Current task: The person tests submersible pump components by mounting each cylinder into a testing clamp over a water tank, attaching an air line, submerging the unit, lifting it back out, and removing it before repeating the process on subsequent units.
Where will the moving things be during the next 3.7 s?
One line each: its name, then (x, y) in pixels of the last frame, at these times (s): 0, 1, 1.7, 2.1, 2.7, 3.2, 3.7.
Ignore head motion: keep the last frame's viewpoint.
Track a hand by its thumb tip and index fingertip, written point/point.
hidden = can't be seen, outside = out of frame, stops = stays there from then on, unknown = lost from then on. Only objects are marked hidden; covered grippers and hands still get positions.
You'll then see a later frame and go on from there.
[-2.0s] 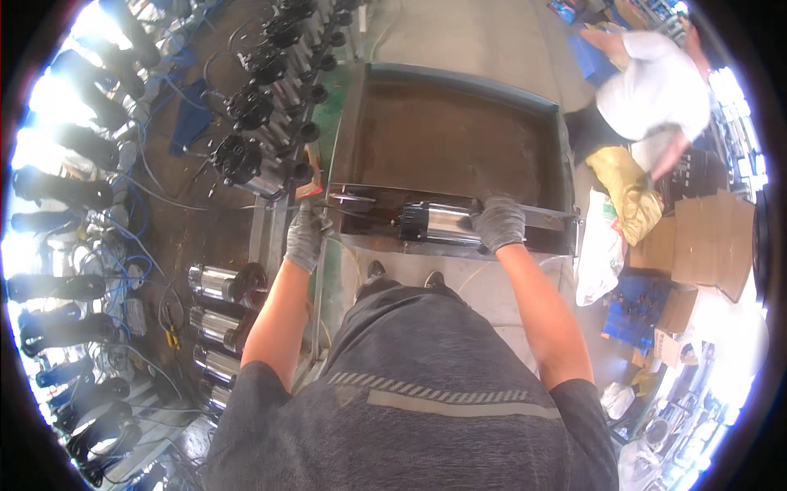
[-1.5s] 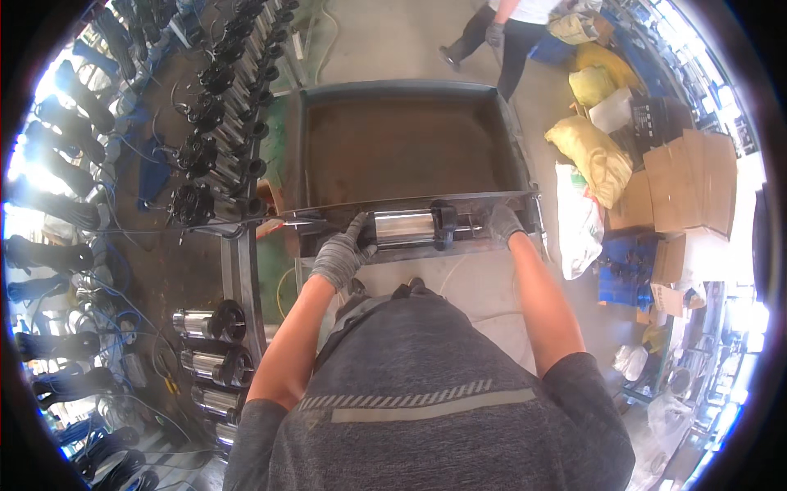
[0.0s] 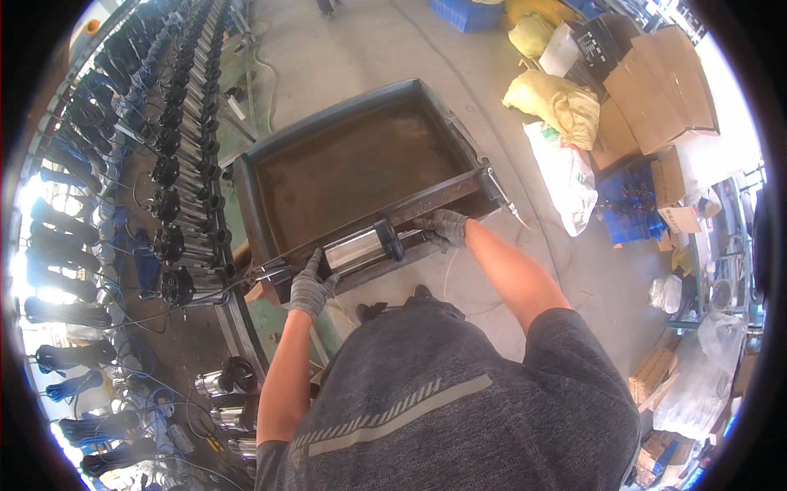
steel and black submersible pump: (357, 250) (352, 251) (350, 250) (347, 252) (418, 215) (411, 216) (395, 223)
short metal air fitting: (414, 233) (413, 233) (408, 234) (456, 197) hidden hidden hidden
left hand: (336, 279)/(316, 250) (335, 277)/(314, 248) (331, 276)/(312, 247) (281, 266)/(279, 257) (276, 262)/(303, 238) (288, 251)/(311, 233) (260, 262)/(272, 254)
right hand: (414, 221)/(419, 233) (415, 235)/(417, 238) (420, 241)/(410, 233) (461, 215)/(462, 209) (504, 205)/(509, 201) (479, 248)/(479, 247) (440, 197)/(442, 191)

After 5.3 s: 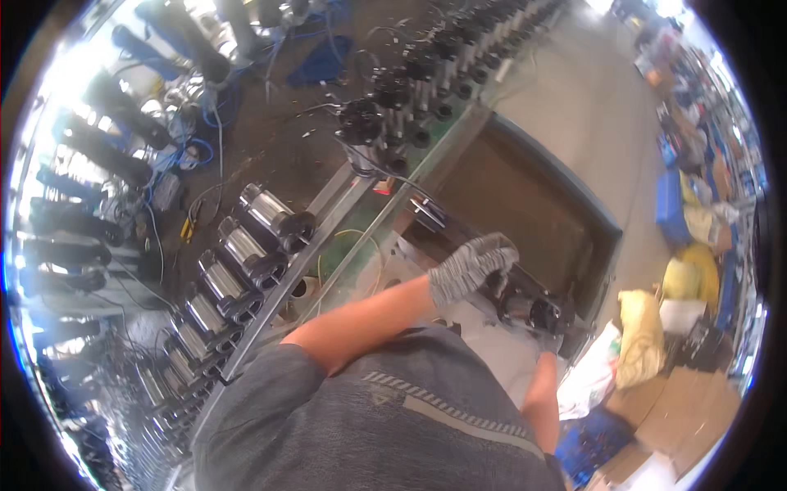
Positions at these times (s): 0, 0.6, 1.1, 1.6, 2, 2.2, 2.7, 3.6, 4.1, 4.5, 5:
steel and black submersible pump: (523, 304) (411, 227) (308, 180) stops
steel and black submersible pump: (363, 139) (363, 139) (363, 139) (363, 139) (376, 137) (394, 152) (467, 267) (482, 273) (474, 267) stops
left hand: (515, 257)/(515, 260) (288, 135)/(297, 140) (266, 128)/(264, 126) (342, 112)/(348, 113) (366, 97)/(383, 108) (391, 113)/(408, 123) (425, 191)/(436, 216) (446, 261)/(441, 243) (452, 267)/(442, 240) stops
right hand: (539, 313)/(546, 304) (473, 248)/(466, 239) (330, 185)/(332, 184) (432, 235)/(431, 228) (503, 293)/(501, 289) (491, 282)/(492, 276) (511, 300)/(514, 288) (528, 302)/(535, 295) (558, 353)/(559, 357) (558, 341)/(557, 338) (523, 314)/(523, 304)

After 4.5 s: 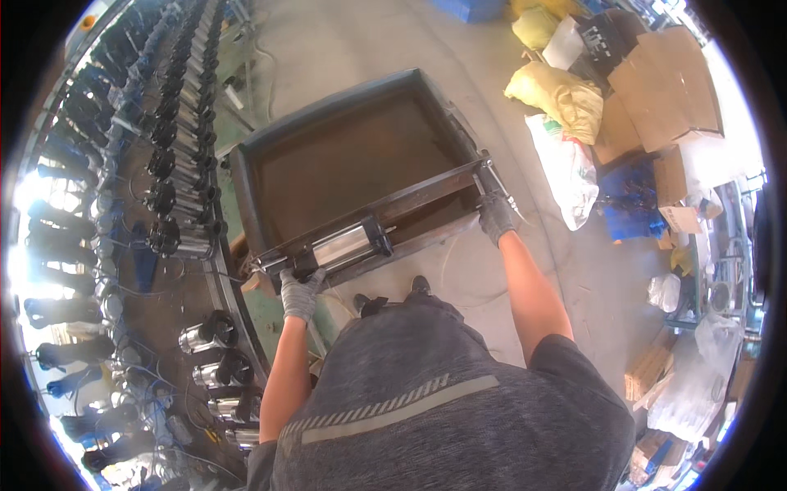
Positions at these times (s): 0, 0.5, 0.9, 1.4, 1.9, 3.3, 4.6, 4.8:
steel and black submersible pump: (342, 247) (342, 245) (342, 245) (343, 245) (343, 246) (356, 240) (360, 235) (361, 235)
left hand: (324, 270)/(301, 265) (323, 269)/(303, 261) (323, 270)/(302, 259) (323, 268)/(304, 261) (324, 268)/(303, 259) (330, 263)/(318, 260) stops
right hand: (477, 197)/(475, 195) (410, 229)/(404, 221) (407, 229)/(396, 222) (406, 209)/(397, 213) (401, 218)/(402, 213) (416, 215)/(410, 217) (411, 224)/(409, 224) (409, 214)/(410, 215)

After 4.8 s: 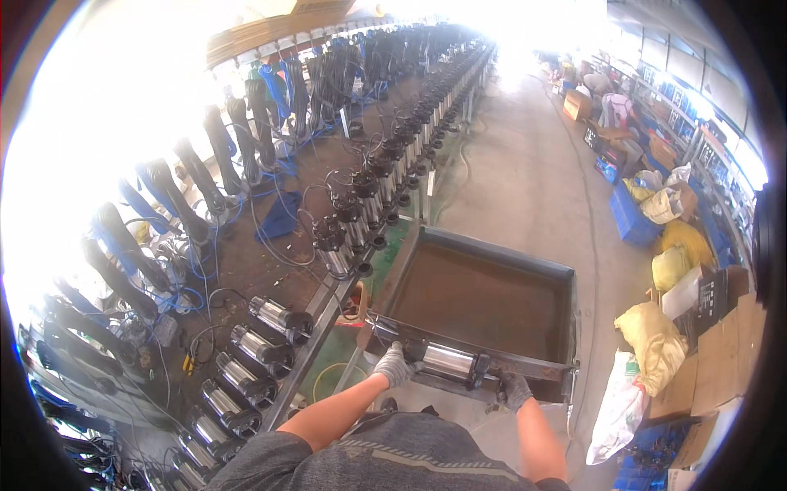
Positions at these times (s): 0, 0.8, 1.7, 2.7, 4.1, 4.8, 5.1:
steel and black submersible pump: (448, 361) (441, 362) (437, 358) stops
metal air tool with hose: (573, 390) (573, 390) (573, 390) (570, 383) (508, 401) (550, 405) (574, 382)
left hand: (419, 367)/(404, 350) (418, 361)/(407, 351) (398, 340)/(405, 340) (405, 362)/(395, 341) (413, 359)/(400, 343) stops
right hand: (497, 372)/(494, 373) (496, 373)/(491, 377) (493, 386)/(490, 378) (557, 396)/(570, 394) (509, 374)/(502, 377) (542, 389)/(541, 386) (574, 386)/(578, 375)

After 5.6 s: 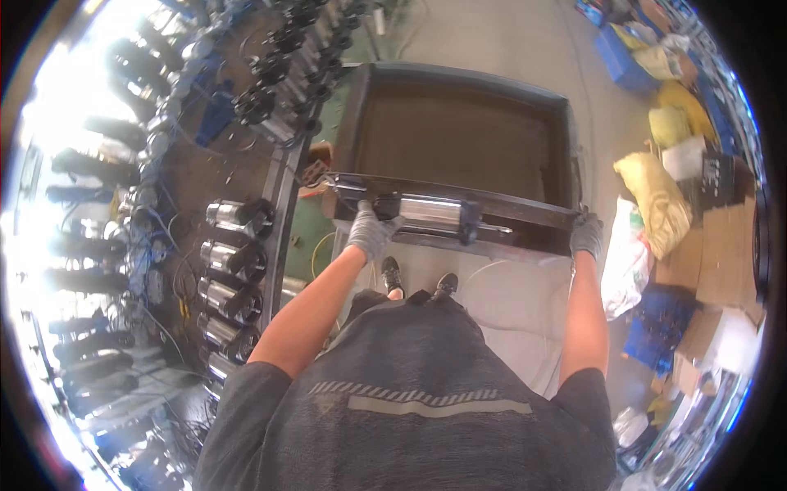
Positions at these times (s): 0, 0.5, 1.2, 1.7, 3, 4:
slim metal tube fitting: (350, 187) (352, 187) (359, 189) (353, 201) (370, 205) (371, 206)
left hand: (360, 204)/(386, 195) (356, 203)/(353, 196) (349, 179)/(353, 183) (344, 191)/(352, 193) (364, 211)/(368, 188) (367, 213)/(364, 206)
right hand: (580, 213)/(583, 208) (461, 190)/(464, 186) (472, 189)/(474, 185) stops

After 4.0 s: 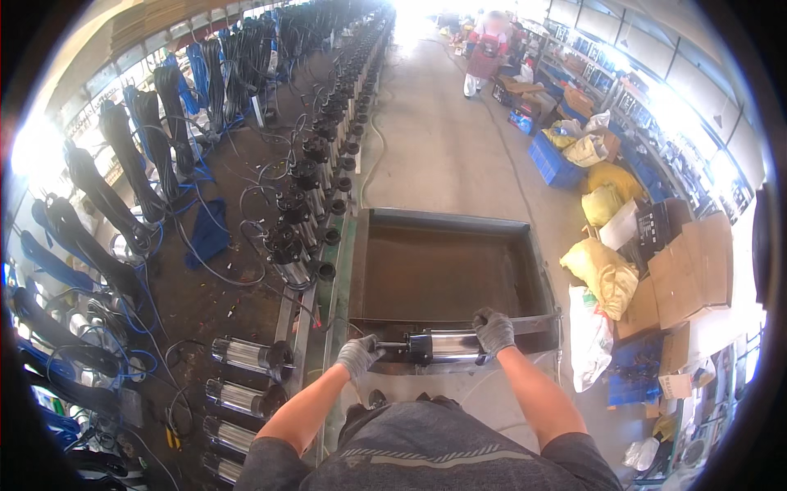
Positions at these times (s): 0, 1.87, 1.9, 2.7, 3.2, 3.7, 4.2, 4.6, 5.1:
metal air tool with hose: (559, 341) (559, 341) (559, 341) (559, 341) (562, 326) (555, 328) (471, 364) (355, 362) (356, 361)
left hand: (382, 351)/(376, 345) (381, 340)/(370, 343) (380, 338)/(372, 346) (375, 350)/(364, 340) (347, 373)/(336, 355) (416, 369)/(404, 351) (443, 331)/(444, 329) (333, 335)/(342, 344) (352, 329)/(355, 339)
right hand: (477, 316)/(478, 314) (480, 316)/(480, 313) (480, 316)/(480, 313) (476, 317)/(476, 314) (549, 333)/(554, 331) (536, 339)/(534, 338) (449, 381)/(446, 364) (473, 328)/(471, 323) (471, 322)/(471, 321)

